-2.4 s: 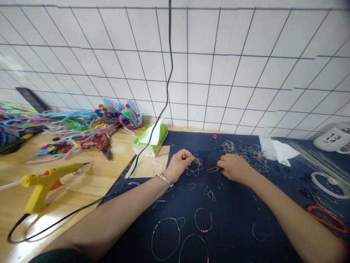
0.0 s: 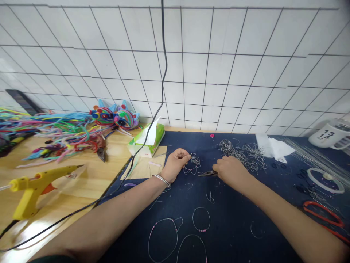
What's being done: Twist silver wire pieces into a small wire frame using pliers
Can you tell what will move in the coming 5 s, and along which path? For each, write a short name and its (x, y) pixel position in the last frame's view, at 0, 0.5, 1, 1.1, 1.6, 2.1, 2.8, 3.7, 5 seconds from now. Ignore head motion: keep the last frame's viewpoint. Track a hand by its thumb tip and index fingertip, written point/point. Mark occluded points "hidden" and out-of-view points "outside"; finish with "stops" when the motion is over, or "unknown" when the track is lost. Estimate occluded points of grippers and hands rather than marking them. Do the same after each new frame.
needle-nose pliers: (209, 173) (222, 171) (216, 162) (214, 163) (209, 168) (210, 166) (210, 165) (208, 167) (213, 162)
flower-shaped silver wire frame: (192, 165) (192, 166) (194, 172) (194, 175) (193, 177) (192, 175) (193, 176) (189, 180) (196, 167)
small bent silver wire piece: (199, 174) (211, 170) (206, 150) (204, 152) (197, 159) (198, 160) (198, 161) hidden hidden
left hand: (191, 156)/(188, 158) (192, 157)/(189, 158) (195, 161)/(193, 162) (197, 165)/(196, 162) (197, 167)/(199, 166) (196, 164)/(198, 164) (196, 165)/(197, 166) (196, 169)/(195, 172) (193, 160)/(194, 159)
right hand: (218, 172)/(219, 173) (226, 177)/(233, 176) (211, 166)/(214, 173) (211, 169)/(214, 176) (205, 175)/(211, 180) (208, 170)/(215, 175) (213, 167)/(218, 167) (207, 168)/(212, 170) (212, 163)/(215, 165)

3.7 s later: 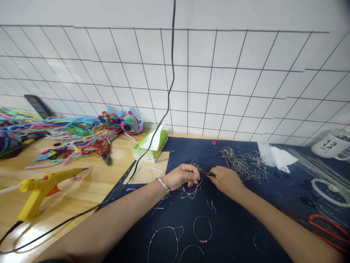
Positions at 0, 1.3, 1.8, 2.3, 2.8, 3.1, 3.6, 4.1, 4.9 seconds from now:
flower-shaped silver wire frame: (191, 186) (198, 174) (198, 174) (201, 177) stops
left hand: (199, 176)/(197, 179) (196, 167)/(196, 166) (197, 167)/(197, 166) (198, 170)/(199, 168) (200, 172)/(201, 167) stops
right hand: (209, 176)/(214, 178) (214, 170)/(217, 173) stops

